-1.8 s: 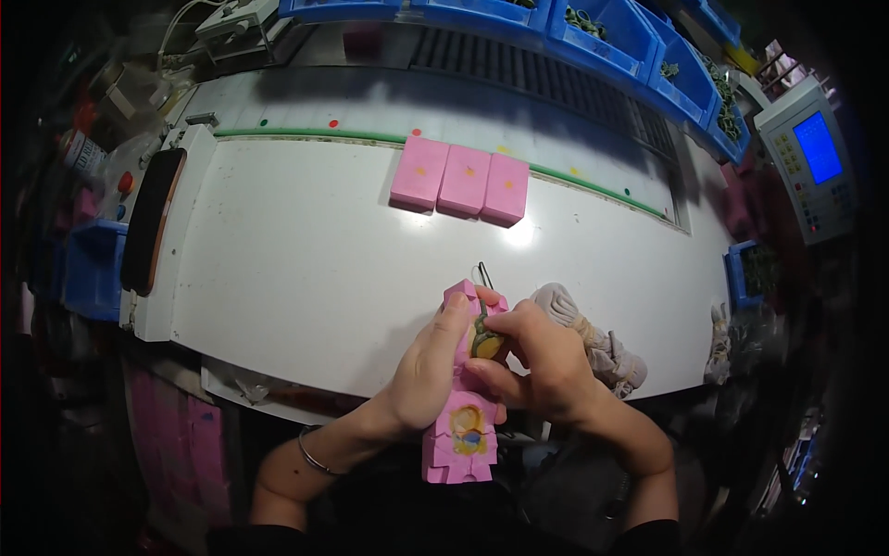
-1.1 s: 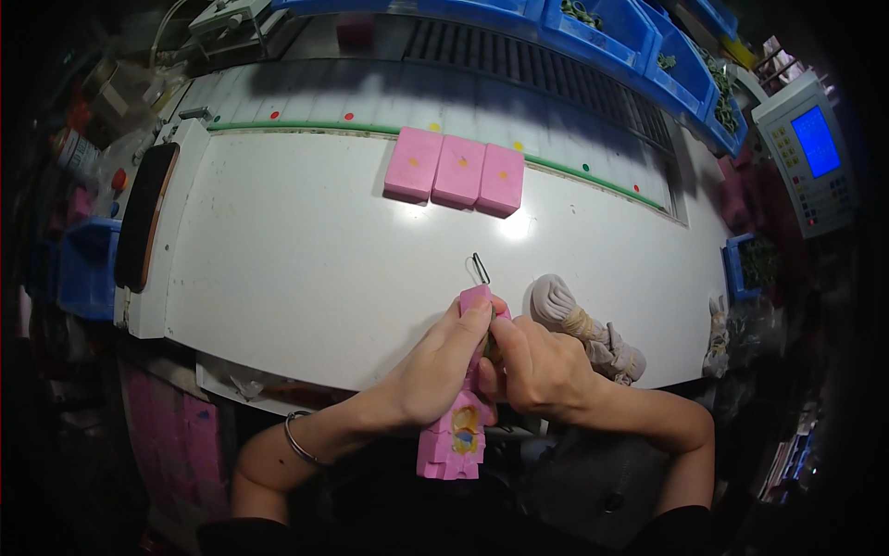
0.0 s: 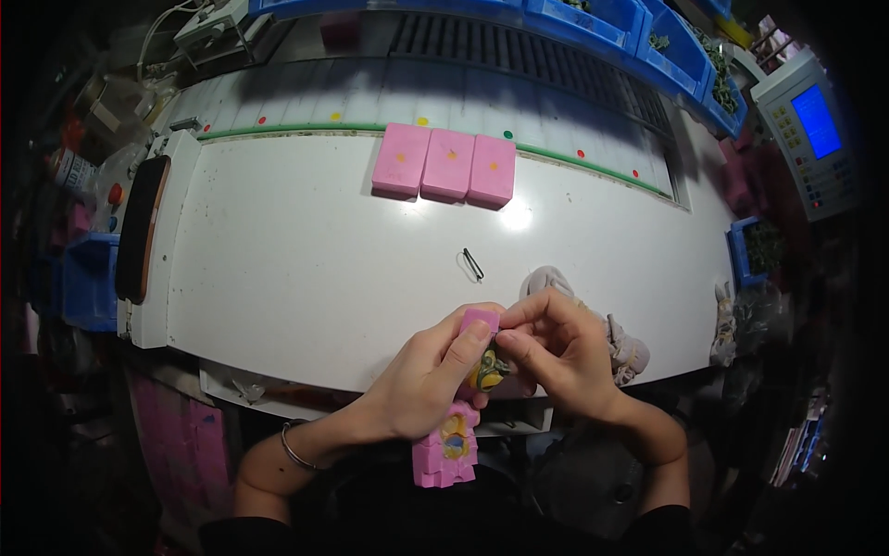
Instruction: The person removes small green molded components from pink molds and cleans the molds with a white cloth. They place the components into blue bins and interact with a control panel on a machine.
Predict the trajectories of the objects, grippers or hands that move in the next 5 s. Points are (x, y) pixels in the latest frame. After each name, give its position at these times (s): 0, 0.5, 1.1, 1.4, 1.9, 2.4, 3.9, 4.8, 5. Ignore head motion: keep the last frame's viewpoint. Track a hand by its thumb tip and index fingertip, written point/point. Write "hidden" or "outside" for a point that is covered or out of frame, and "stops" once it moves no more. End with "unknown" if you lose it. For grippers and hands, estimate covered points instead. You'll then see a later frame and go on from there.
thick pink rubber mold: (453, 400) (454, 405) (418, 306) (404, 313) (404, 313) (404, 313) (438, 259) (476, 322) (473, 318)
green molded ring piece: (489, 366) (490, 374) (533, 325) (508, 335) (495, 355) (486, 359) hidden hidden hidden
tied white cloth bundle: (590, 325) (590, 325) (590, 325) (590, 325) (590, 325) (590, 325) (590, 325) (545, 303) (547, 299)
left hand: (478, 318)/(504, 327) (486, 325)/(511, 344) (438, 302)/(434, 250) (462, 363)/(464, 265) (497, 372)/(509, 325) (488, 378)/(505, 334) (374, 219)/(444, 229) (441, 244)/(495, 280) (448, 242)/(502, 291)
right hand: (502, 337)/(503, 325) (505, 346)/(509, 345) (562, 335)/(574, 326) (521, 362)/(549, 347) (521, 368)/(526, 352) (509, 385)/(507, 407) (475, 381)/(461, 350) (546, 339)/(536, 277) (529, 346)/(517, 287)

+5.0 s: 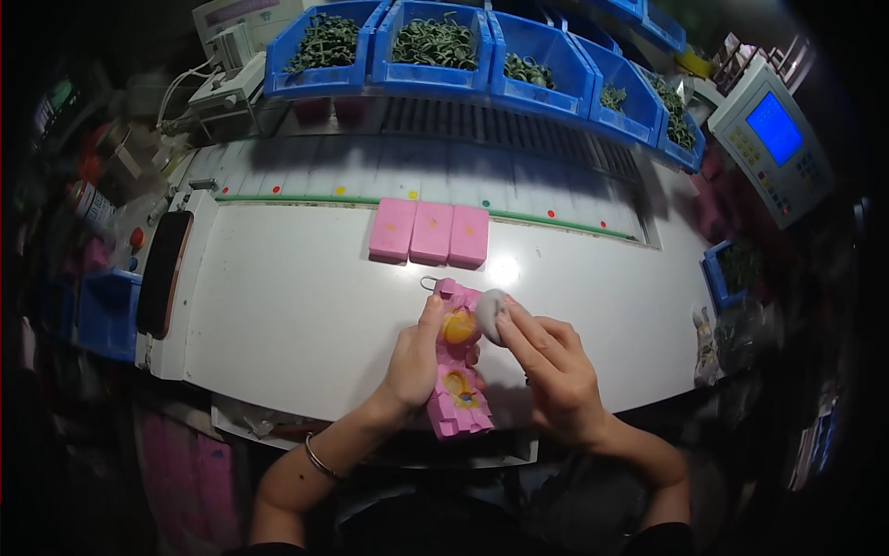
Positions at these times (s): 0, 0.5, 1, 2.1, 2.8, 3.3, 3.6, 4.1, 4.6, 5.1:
tied white cloth bundle: (522, 341) (525, 336) (532, 328) (553, 362) (553, 362) (547, 331) (518, 325) (514, 333) (525, 341) (519, 342)
left hand: (433, 296)/(482, 337) (443, 299)/(486, 324) (453, 294)/(496, 321) (418, 277)/(459, 303) (428, 294)/(470, 300) (452, 292)/(480, 301) (444, 294)/(475, 309) (441, 283)/(482, 317) (428, 278)/(465, 294) (425, 282)/(461, 289)
right hand: (507, 382)/(491, 330) (508, 371)/(472, 331) (506, 374)/(482, 353) (464, 396)/(483, 343) (481, 342)/(484, 305) (567, 375)/(558, 310) (532, 383)/(506, 319) (504, 365)/(481, 309) (503, 380)/(473, 348) (503, 379)/(474, 338)

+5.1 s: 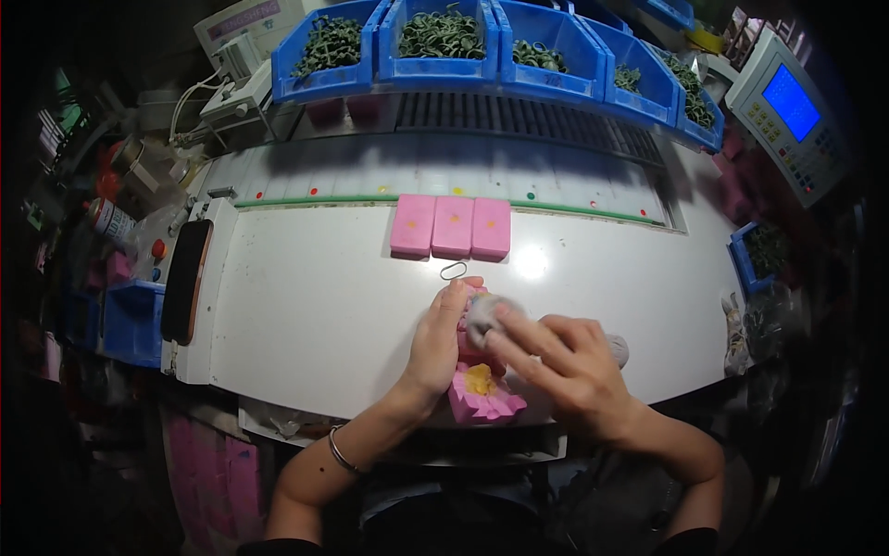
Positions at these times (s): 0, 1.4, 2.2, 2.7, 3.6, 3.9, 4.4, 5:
thick pink rubber mold: (478, 361) (450, 358) (408, 358) (415, 372) (483, 358) (489, 389) (458, 358) (227, 159)
tied white cloth bundle: (543, 336) (567, 352) stops
black rubber band: (453, 271) (453, 271) (442, 288) (458, 342) (555, 347) (512, 385) (446, 350) (226, 141)
left hand: (446, 279)/(484, 284) (461, 361)/(460, 314) (424, 363)/(436, 324) (439, 400)/(448, 338) (507, 399)/(493, 342) (499, 431)/(493, 389) (473, 389)/(470, 354) (222, 164)/(230, 167)
right hand: (527, 376)/(497, 334) (474, 330)/(470, 296) (445, 290)/(449, 275) (462, 340)/(468, 346) (533, 368)/(528, 321) (501, 407)/(499, 353) (522, 350)/(511, 338) (448, 358)/(443, 356)

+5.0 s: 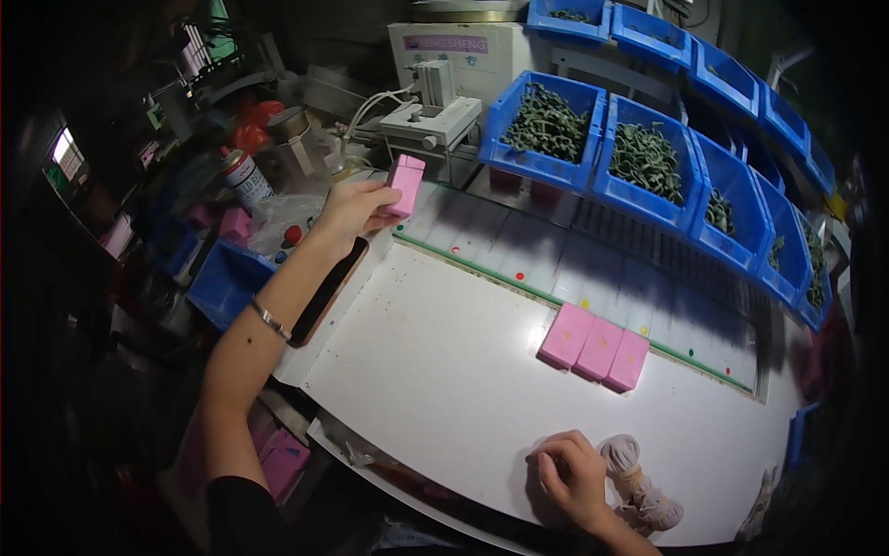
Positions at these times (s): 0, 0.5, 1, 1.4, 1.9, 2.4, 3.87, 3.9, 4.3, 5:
pink mold with blue writing: hidden hidden hidden hidden hidden hidden (240, 378) (240, 378) (240, 378) (215, 389)
wide square pink mold: hidden hidden hidden hidden hidden hidden (226, 401) (226, 401) (226, 401) (203, 382)
left hand: (397, 189)/(402, 193) (410, 182)/(399, 169) (426, 202)/(425, 174) (598, 364)/(607, 348) (582, 308)/(585, 320) (550, 331)/(556, 328) (449, 444)/(449, 413) (415, 447)/(415, 422) (226, 431)/(215, 423) (214, 405)/(192, 376)
right hand: (542, 457)/(538, 454) (556, 455)/(557, 449) (532, 449)/(538, 442) (537, 429)/(548, 415) (667, 374)/(609, 379) (623, 387)/(578, 417) (612, 396)/(610, 348) (607, 394)/(599, 349) (464, 429)/(426, 404) (550, 485)/(557, 439)

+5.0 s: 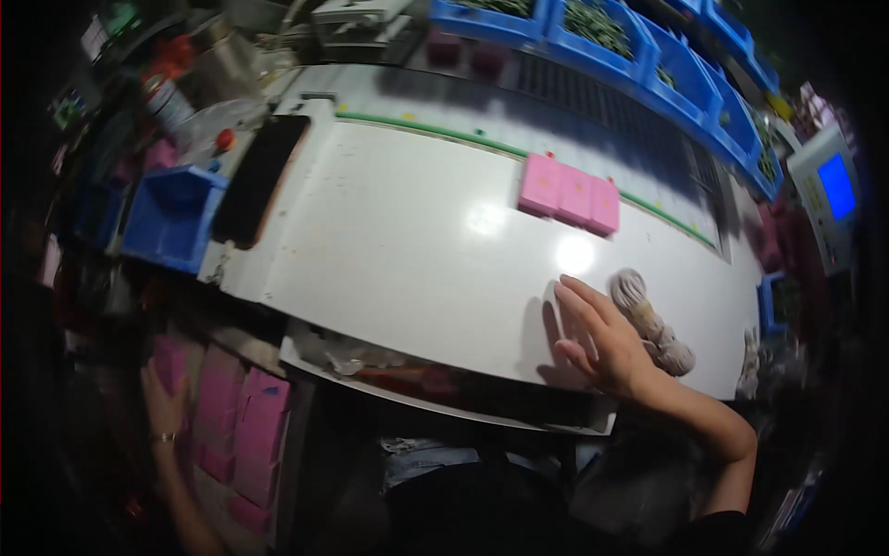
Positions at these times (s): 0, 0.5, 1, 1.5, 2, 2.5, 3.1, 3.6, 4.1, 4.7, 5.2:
pink mold with blue writing: (176, 360) (544, 293) (567, 271) (622, 286) (587, 315) (636, 311) (600, 320) (590, 361) (603, 359) (606, 350) (603, 342)
wide square pink mold: (163, 359) (495, 292) (518, 247) stops
green branched molded piece: hidden hidden hidden hidden (585, 278) (631, 327) (612, 318) (645, 311) (600, 329) (613, 345) (613, 335)
left hand: (181, 380)/(150, 356) (497, 343)/(518, 243) (457, 332)/(473, 265) (613, 287)/(605, 307) (556, 243)/(595, 286) (641, 309)/(617, 265) (602, 278)/(616, 288) (586, 324)/(596, 315) (611, 347)/(616, 320) (618, 340)/(619, 331) (592, 343)/(626, 318)
right hand: (561, 350)/(558, 296) (575, 390)/(588, 340) (558, 316)/(587, 245) (588, 343)/(642, 275) (617, 348)/(630, 315) (631, 266)/(602, 302) (618, 315)/(625, 313) (661, 332)/(664, 314) (614, 348)/(631, 324) (627, 350)/(617, 353) (593, 417)/(592, 413)

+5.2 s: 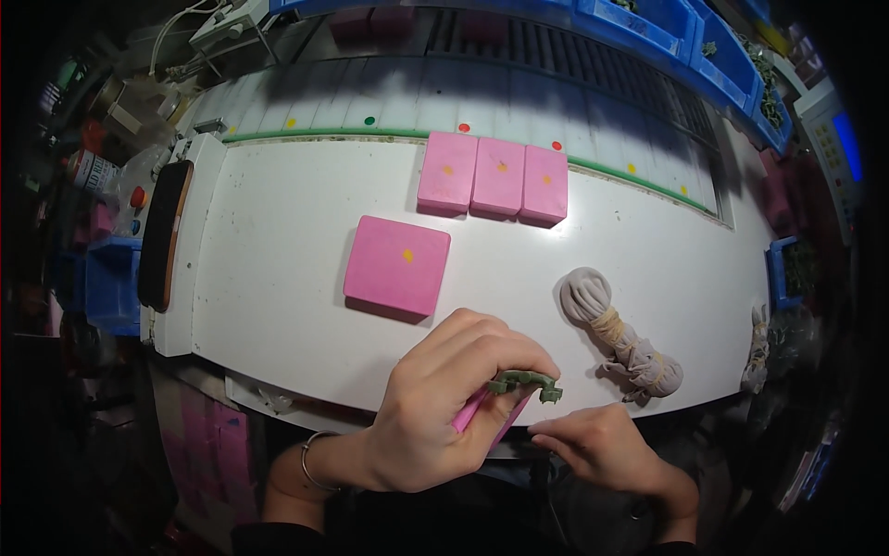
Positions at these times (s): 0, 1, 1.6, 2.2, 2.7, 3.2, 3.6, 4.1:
tied white cloth bundle: (618, 335) (618, 335) (620, 334) (574, 323) (553, 330) (576, 321) (570, 340) (566, 376)
pink mold with blue writing: (493, 410) (396, 336) (569, 395) (516, 355) (501, 358) (494, 350) (497, 359) (510, 316)
left hand: (501, 389)/(540, 366) (335, 242)/(406, 255) (558, 415)/(590, 307) (512, 295)/(538, 257) (501, 284)/(532, 266) (482, 264)/(535, 283) (487, 259)/(533, 270) (464, 237)/(535, 263)
right hand: (539, 444)/(540, 438) (383, 215)/(354, 162) (590, 297)/(541, 298) (595, 389)/(565, 309) (579, 384)/(564, 304) (578, 384)/(566, 309) (557, 385)/(532, 337) (572, 417)/(539, 370)

